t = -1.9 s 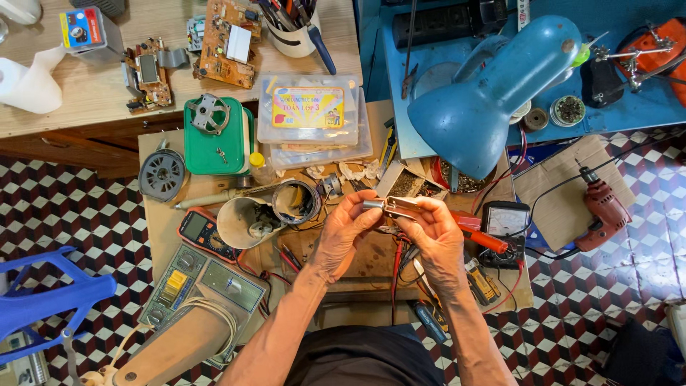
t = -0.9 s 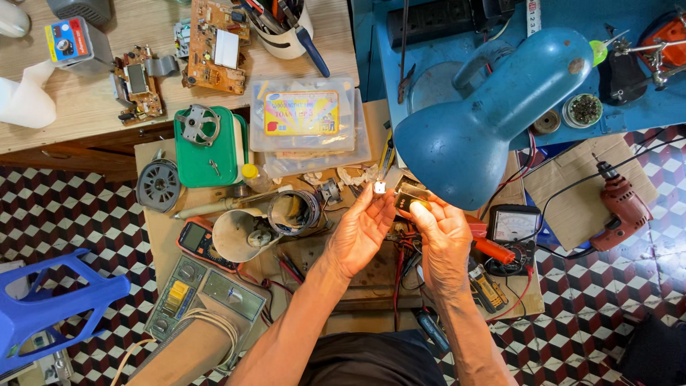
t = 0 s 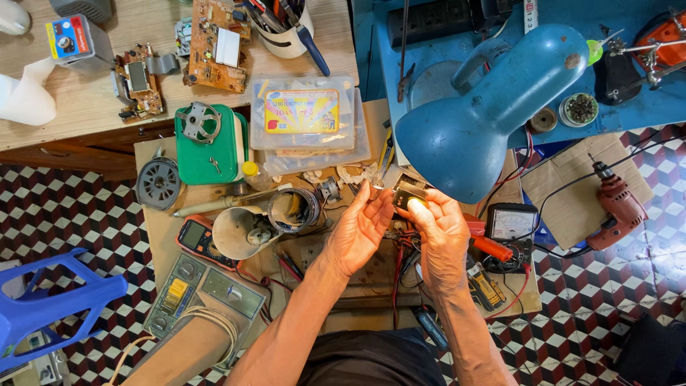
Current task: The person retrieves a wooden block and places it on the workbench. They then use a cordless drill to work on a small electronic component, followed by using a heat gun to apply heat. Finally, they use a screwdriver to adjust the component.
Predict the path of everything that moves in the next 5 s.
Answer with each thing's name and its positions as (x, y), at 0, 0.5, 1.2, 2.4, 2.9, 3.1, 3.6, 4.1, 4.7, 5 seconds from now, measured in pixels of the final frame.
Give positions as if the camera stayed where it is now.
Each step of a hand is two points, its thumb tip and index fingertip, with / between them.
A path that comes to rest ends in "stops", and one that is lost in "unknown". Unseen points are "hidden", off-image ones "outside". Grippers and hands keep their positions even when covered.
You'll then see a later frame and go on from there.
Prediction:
small brass metal frame component: (409, 195) (409, 199) (404, 198) (367, 241) (352, 294) (356, 307) (320, 292) (343, 308) (357, 271) (361, 259)
small silver metal cylinder: (377, 188) (380, 189) (383, 198) hidden hidden hidden (318, 290) (341, 307) (355, 271) (358, 257)
yellow and black cordless drill: (480, 289) (480, 289) (480, 289) (480, 289) (480, 289) (480, 289) (480, 289) (475, 281) (528, 308) (563, 351)
left hand: (364, 186)/(371, 189) (366, 188)/(375, 191) (371, 195)/(380, 181) (348, 232)/(359, 210) (337, 276)/(343, 254) (339, 285)/(345, 266) (310, 287)/(313, 270) (332, 305)/(336, 293) (347, 267)/(350, 260) (348, 254)/(350, 243)
right hand: (417, 205)/(423, 190) (416, 206)/(421, 193) (416, 208)/(420, 193) (371, 261)/(378, 238) (354, 313)/(362, 293) (355, 331)/(367, 308) (477, 312)/(476, 313) (462, 287)/(458, 283) (498, 318)/(500, 314) (534, 354)/(532, 348)

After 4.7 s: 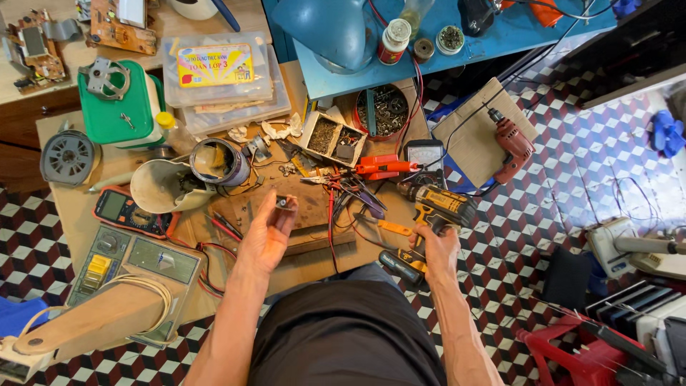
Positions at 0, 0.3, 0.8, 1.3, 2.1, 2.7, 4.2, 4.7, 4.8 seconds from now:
small brass metal frame component: (284, 203) (288, 194) (271, 186) (270, 177) (268, 172) (265, 169) (261, 166) (261, 160) (263, 157)
small silver metal cylinder: (282, 203) (285, 193) (265, 186) (265, 175) (260, 172) (257, 168) hidden hidden hidden
yellow and black cordless drill: (439, 208) (469, 232) (433, 216) (365, 200) (343, 192) (348, 200) (365, 214) stops
left hand: (272, 197)/(277, 195) (272, 187)/(276, 183) (253, 183)/(257, 177) (250, 172)/(254, 166) (248, 166)/(252, 159) (245, 157)/(255, 159) (237, 148)/(253, 149) stops
right hand: (419, 226)/(422, 224) (450, 245)/(450, 243) (411, 235)/(413, 229) (355, 230)/(359, 219) (328, 218)/(333, 205) (334, 226)/(338, 219) (352, 239)/(348, 227) stops

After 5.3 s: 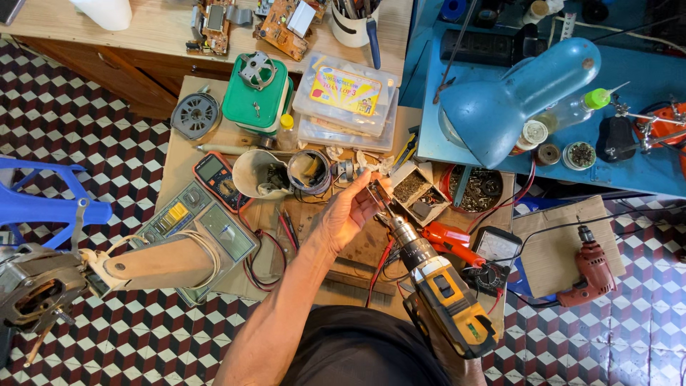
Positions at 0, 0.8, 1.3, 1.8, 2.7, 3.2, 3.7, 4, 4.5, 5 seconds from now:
small brass metal frame component: (378, 194) (369, 191) (361, 182) (375, 185) (385, 182) (394, 186) (391, 184) (367, 168) (363, 213) (388, 223)
small silver metal cylinder: hidden hidden (351, 165) (363, 165) (369, 163) (383, 167) (380, 167) (383, 185) (386, 214) (390, 242)
yellow and black cordless drill: (444, 297) (440, 286) (454, 271) (492, 261) (487, 254) (486, 250) (487, 255) (483, 258) (475, 275) (462, 275)
left hand: (364, 173)/(378, 177) (351, 175)/(367, 174) (346, 173)/(361, 160) (356, 172)/(372, 160) (365, 170)/(378, 163) (376, 164)/(395, 169) (376, 165)/(392, 167) (351, 159)/(359, 162) (346, 208)/(352, 213) (381, 233)/(389, 244)
right hand: (430, 299)/(429, 281) (425, 302)/(417, 284) (404, 284)/(403, 269) (419, 280)/(412, 267) (419, 281)/(416, 266) (432, 277)/(421, 264) (431, 277)/(427, 262) (432, 284)/(431, 268) (435, 291)/(430, 278) (428, 283)/(429, 278)

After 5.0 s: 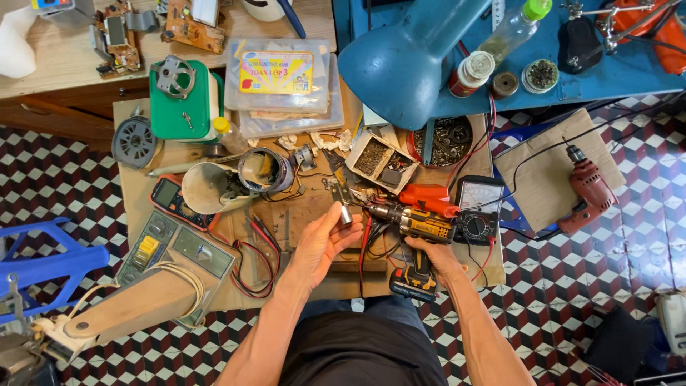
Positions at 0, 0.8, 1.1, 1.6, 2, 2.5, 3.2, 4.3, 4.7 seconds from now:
small brass metal frame component: (340, 195) (384, 217) (385, 228) (381, 225) (374, 218) (369, 213) (363, 211) stops
small silver metal cylinder: (346, 214) (372, 243) (375, 245) (366, 234) (359, 227) (348, 223) (348, 220) (347, 212) (346, 212)
yellow and black cordless drill: (423, 229) (355, 276) stops
left hand: (333, 208)/(347, 216) (363, 237)/(380, 239) (368, 252)/(382, 260) (371, 239)/(378, 248) (366, 237)/(367, 229) (358, 233)/(353, 214) (353, 230)/(351, 208) (334, 208)/(352, 222) (344, 218)/(350, 211)
right hand: (409, 242)/(410, 237) (397, 217)/(382, 194) (393, 224)/(380, 205) (379, 207)/(378, 209) (378, 207)/(373, 204) (382, 204)/(375, 192) (368, 193)/(362, 209) (366, 195)/(354, 195) (369, 197)/(361, 190)

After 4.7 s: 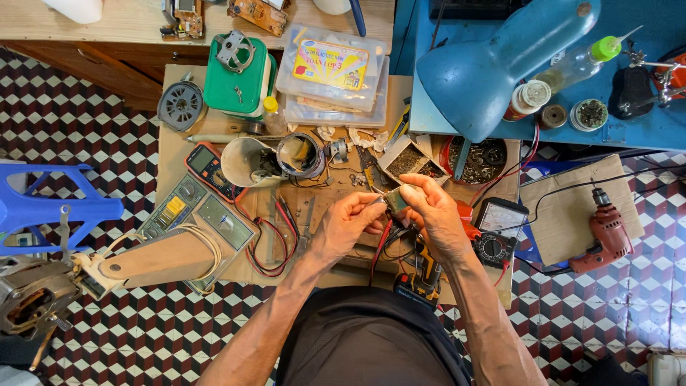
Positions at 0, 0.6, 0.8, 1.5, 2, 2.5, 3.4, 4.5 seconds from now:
small brass metal frame component: (396, 200) (400, 201) (401, 204) (383, 212) (383, 215) (381, 217) (332, 243) (350, 242)
small silver metal cylinder: (381, 200) (385, 200) (381, 200) (366, 201) (357, 201) (356, 201) hidden (339, 228)
orange soldering heat gun: (464, 219) (464, 219) (464, 219) (464, 219) (464, 219) (464, 219) (464, 219) (448, 225)
left hand: (378, 206)/(383, 200) (380, 205)/(388, 196) (382, 208)/(391, 197) (356, 203)/(371, 196) (358, 207)/(363, 198) (358, 208)/(363, 198) (324, 229)/(320, 218) (436, 247)/(441, 247)
right hand: (408, 189)/(399, 181) (403, 191)/(397, 192) (402, 195)/(398, 193) (379, 223)/(382, 198) (378, 228)/(382, 209) (376, 228)/(379, 211) (432, 255)/(455, 255) (455, 263)/(466, 237)

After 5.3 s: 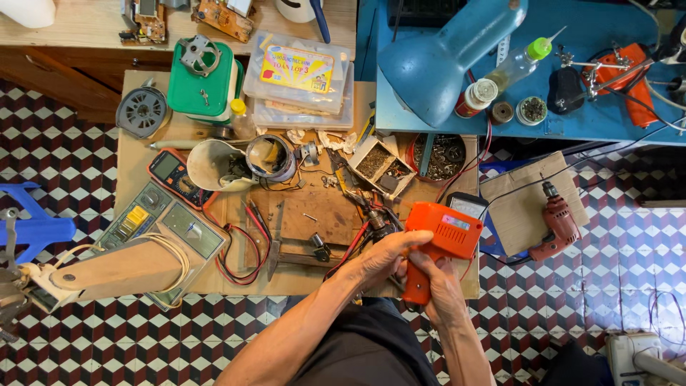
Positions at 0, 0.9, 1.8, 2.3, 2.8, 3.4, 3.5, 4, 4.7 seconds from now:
orange soldering heat gun: (441, 233) (394, 176) (396, 176) (401, 179) (432, 240) (443, 255) (443, 258) (517, 288) outside
left hand: (420, 234)/(430, 242) (305, 250)/(313, 245) (315, 250)/(319, 246) (317, 249)/(321, 245) (339, 245)/(343, 242) (348, 248)/(353, 246) (349, 248)/(353, 246) (384, 269)/(387, 251) (517, 347)/(542, 330)
right hand: (416, 252)/(413, 244) (383, 198)/(388, 212) (385, 198)/(389, 210) (388, 201)/(392, 207) (415, 253)/(416, 242) (424, 266)/(424, 260) (425, 269)/(424, 261) (448, 264)/(456, 241) (658, 363)/(633, 325)

